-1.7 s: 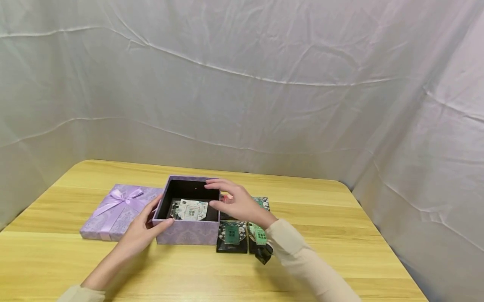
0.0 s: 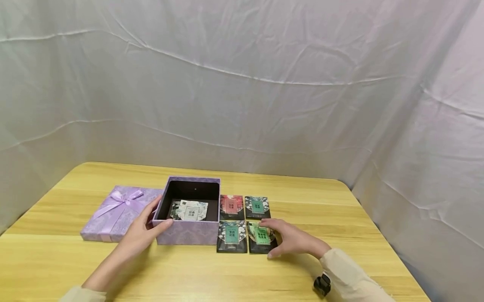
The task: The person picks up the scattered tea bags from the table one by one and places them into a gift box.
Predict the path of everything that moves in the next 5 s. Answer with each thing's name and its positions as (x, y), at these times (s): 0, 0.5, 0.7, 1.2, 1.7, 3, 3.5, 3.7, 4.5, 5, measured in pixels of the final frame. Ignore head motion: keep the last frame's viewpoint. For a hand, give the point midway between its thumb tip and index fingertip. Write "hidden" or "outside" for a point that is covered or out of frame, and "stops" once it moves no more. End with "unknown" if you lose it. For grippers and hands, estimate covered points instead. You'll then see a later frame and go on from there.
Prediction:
tea bag with light green label: (262, 237) (263, 237) (263, 238) (264, 239) (267, 236) (267, 223) (265, 220) (264, 218) (258, 202) (250, 198)
right hand: (264, 239) (263, 241) (263, 241) (265, 242) (267, 237) (269, 223) (267, 220) (266, 217) (259, 203) (251, 198)

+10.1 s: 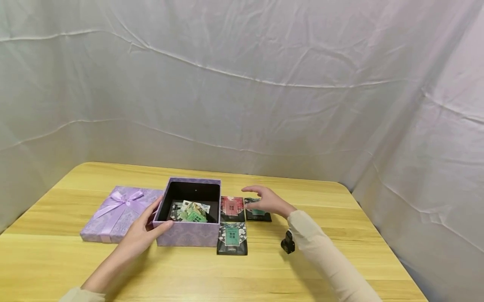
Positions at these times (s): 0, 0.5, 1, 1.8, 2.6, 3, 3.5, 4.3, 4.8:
tea bag with teal label: (258, 211) (258, 211) (258, 209) (259, 210) (258, 209) (255, 209) (253, 210) (246, 203) (243, 200)
right hand: (245, 198) (255, 206) (258, 209) (258, 209) (255, 209) (253, 210) (251, 210) (244, 204) (241, 201)

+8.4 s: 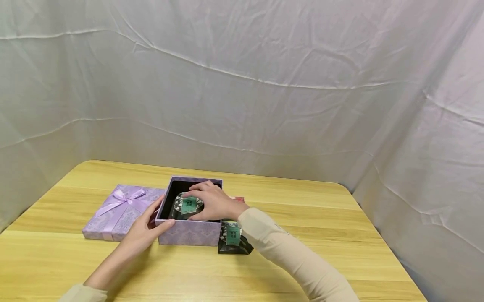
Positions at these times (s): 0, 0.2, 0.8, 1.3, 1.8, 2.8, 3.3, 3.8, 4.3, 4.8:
right hand: (187, 208) (187, 208) (191, 200) (211, 195) (230, 201) (238, 237) (239, 239) (239, 239) (242, 237) (243, 234)

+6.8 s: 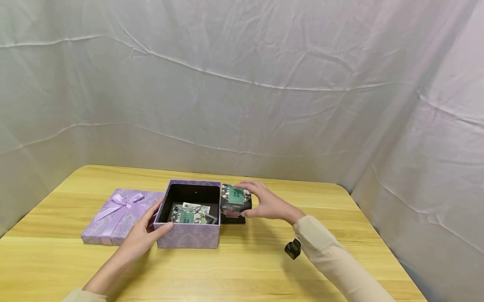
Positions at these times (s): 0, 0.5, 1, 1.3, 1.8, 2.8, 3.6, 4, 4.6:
tea bag with teal label: (236, 198) (224, 195) (214, 192) (205, 193) (190, 200) (189, 208) (192, 214) stops
right hand: (239, 200) (228, 196) (217, 193) (208, 194) (195, 201) (193, 209) (193, 204) (207, 190) (233, 195)

